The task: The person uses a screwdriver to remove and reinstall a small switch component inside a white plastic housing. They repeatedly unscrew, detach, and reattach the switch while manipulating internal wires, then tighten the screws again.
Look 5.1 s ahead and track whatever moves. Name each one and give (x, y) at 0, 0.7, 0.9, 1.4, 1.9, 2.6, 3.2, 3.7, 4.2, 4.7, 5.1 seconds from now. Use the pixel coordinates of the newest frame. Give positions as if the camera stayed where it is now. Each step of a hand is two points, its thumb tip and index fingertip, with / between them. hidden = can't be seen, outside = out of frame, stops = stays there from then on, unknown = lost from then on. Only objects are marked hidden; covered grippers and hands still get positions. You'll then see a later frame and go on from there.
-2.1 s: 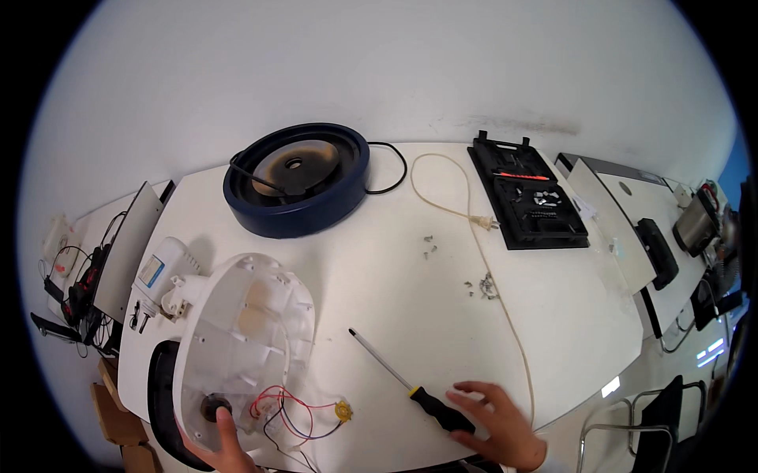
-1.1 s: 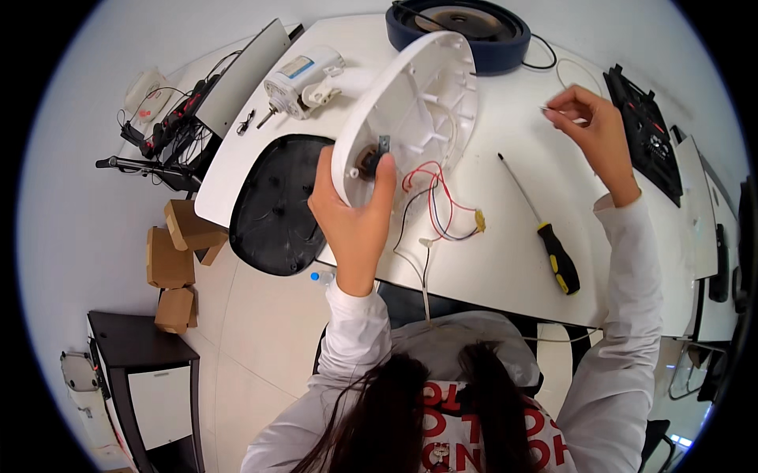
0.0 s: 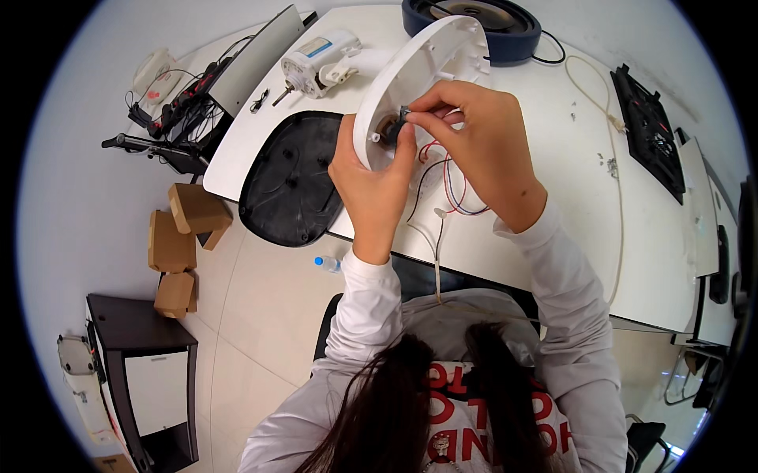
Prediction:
black and yellow screwdriver: (543, 213) (543, 213) (543, 213) (543, 213) (559, 205) (538, 199) (538, 201) (540, 200) (536, 197) stops
left hand: (408, 127)/(385, 113) (408, 127)/(386, 121) (407, 129)/(386, 125) (411, 132)/(389, 129) (410, 130)/(385, 122) stops
right hand: (422, 116)/(424, 112) (410, 122)/(421, 121) (411, 121)/(418, 112) (565, 230)/(581, 206) (574, 249)/(592, 227) (564, 244)/(579, 222) (563, 244)/(580, 220) (563, 246)/(582, 224) (564, 242)/(578, 220) (569, 250)/(578, 229) (559, 257)/(596, 213)

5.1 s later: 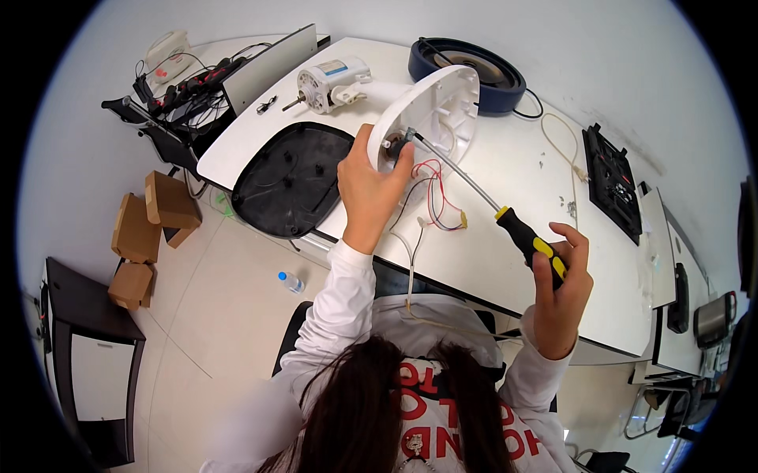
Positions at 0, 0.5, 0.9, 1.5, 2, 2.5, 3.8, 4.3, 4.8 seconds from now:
black and yellow screwdriver: (503, 214) (508, 201) (512, 196) (504, 202) (499, 201) (513, 192) (532, 178) (525, 204) (535, 193)
right hand: (522, 263)/(554, 227) (541, 245)/(562, 225) (553, 238)/(571, 226) (545, 241)/(553, 238) (537, 241)/(554, 249) (542, 242)/(561, 205) (553, 212)/(564, 167) (552, 210)/(545, 229) (552, 225)/(560, 205)

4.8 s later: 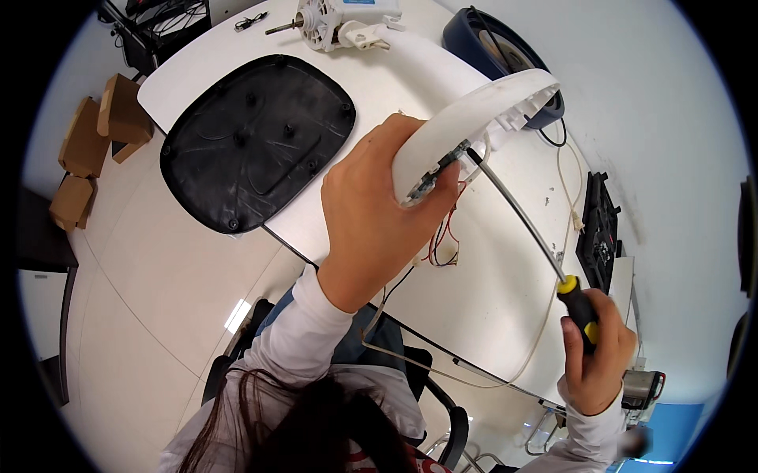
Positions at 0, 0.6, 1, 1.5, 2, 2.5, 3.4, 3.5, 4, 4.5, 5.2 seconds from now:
black and yellow screwdriver: (567, 285) (578, 284) (562, 283) (556, 297) (576, 287) (568, 283) (567, 286) (561, 293) (539, 304) (559, 285) (556, 300)
small silver screw: (464, 147) (455, 146) (455, 147) (453, 146) (448, 146) (449, 145) (448, 143) (448, 143) (450, 144) (442, 144) (452, 146)
right hand: (564, 321)/(583, 304) (577, 318)/(605, 295) (575, 314)/(573, 297) (566, 328)/(562, 315) (582, 322)/(612, 290) (560, 334)/(588, 289) (568, 323)/(600, 287) (563, 329)/(594, 296) (571, 318)/(531, 338) (553, 320)/(588, 284) (586, 311)/(547, 335)

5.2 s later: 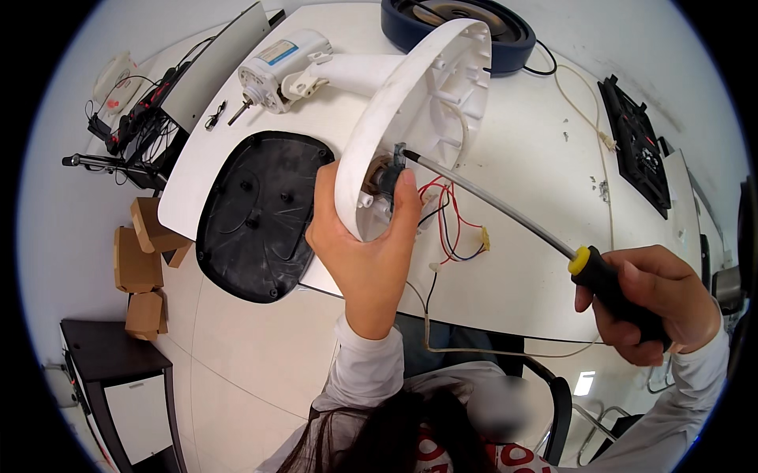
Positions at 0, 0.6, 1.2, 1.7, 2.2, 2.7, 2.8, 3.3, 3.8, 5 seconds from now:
white plastic fan body: (417, 119) (423, 117) (424, 115) (423, 117) (423, 119) (421, 119) (418, 120) (426, 119) (419, 120) (402, 134)
black and yellow screwdriver: (580, 261) (592, 243) (591, 242) (576, 264) (575, 275) (572, 259) (570, 258) (567, 281) (609, 267) (574, 220)
small silver screw: (403, 153) (407, 148) (407, 146) (397, 151) (388, 157) (386, 157) (384, 158) (397, 150) hidden (349, 166)
left hand: (408, 175)/(376, 163) (412, 173)/(379, 157) (415, 169)/(381, 153) (411, 171)/(374, 155) (405, 176)/(367, 160) (403, 177)/(368, 165) (403, 177)/(367, 164) (411, 171)/(375, 154) (395, 181)/(349, 166) (361, 223)/(325, 209)
right hand: (618, 266)/(586, 303) (608, 290)/(617, 242) (609, 273)/(598, 275) (599, 285)/(573, 308) (603, 294)/(571, 314) (588, 304)/(589, 254) (589, 306)/(590, 252) (597, 289)/(551, 317) (606, 301)/(612, 259) (570, 123)/(569, 116)

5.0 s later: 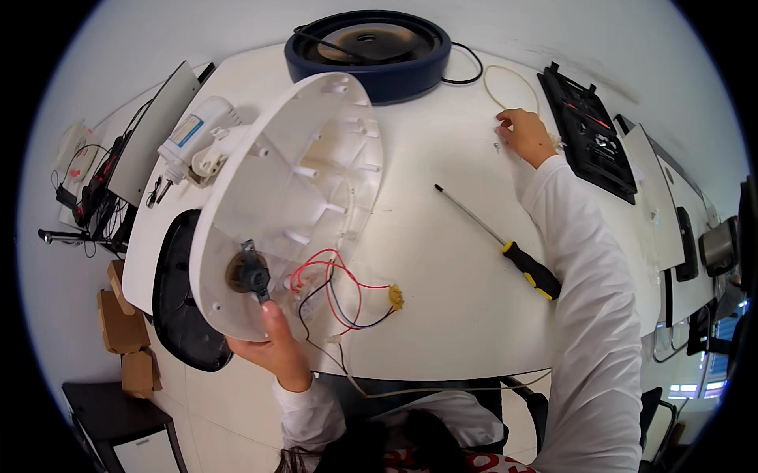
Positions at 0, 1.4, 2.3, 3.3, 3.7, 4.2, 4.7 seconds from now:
white plastic fan body: (294, 201) (287, 220) (291, 227) (293, 232) (294, 233) (299, 232) (299, 223)
left hand: (264, 301)/(238, 287) (290, 309)/(265, 290) (295, 315)/(253, 267) (300, 309)/(248, 261) (300, 309)/(249, 263) (308, 307)/(256, 262) (309, 306)/(255, 263)
right hand: (503, 128)/(502, 121) (305, 324)/(302, 308) (305, 312)/(301, 294) (310, 307)/(296, 293) (317, 307)/(299, 297) (321, 320)/(298, 295) (324, 314)/(300, 296)

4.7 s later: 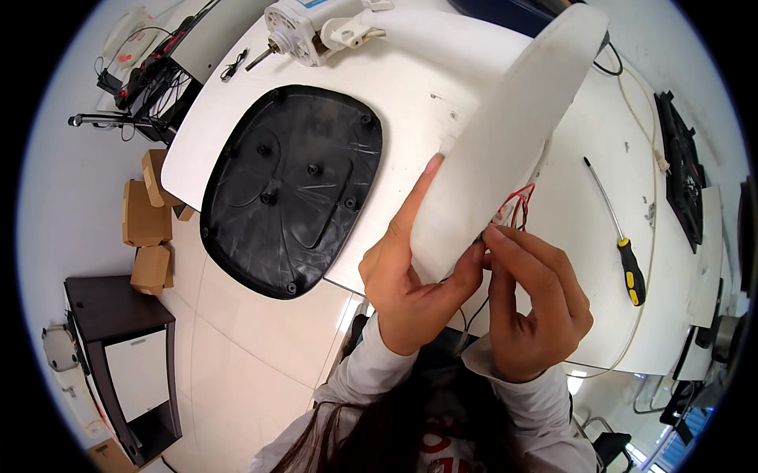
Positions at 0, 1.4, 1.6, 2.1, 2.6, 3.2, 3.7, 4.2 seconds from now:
black and yellow screwdriver: (623, 242) (622, 239) (634, 242) (625, 311) (629, 312) (638, 354) stops
small silver screw: hidden (473, 230) (473, 230) (473, 230) (482, 233) (484, 245) (475, 245) (472, 247)
right hand: (496, 258)/(497, 230) (631, 278)/(642, 256) (642, 276)/(653, 259) (635, 344)/(654, 308) (642, 341)/(663, 312) (638, 395)/(687, 369) (643, 393)/(678, 354) (655, 400)/(663, 359)

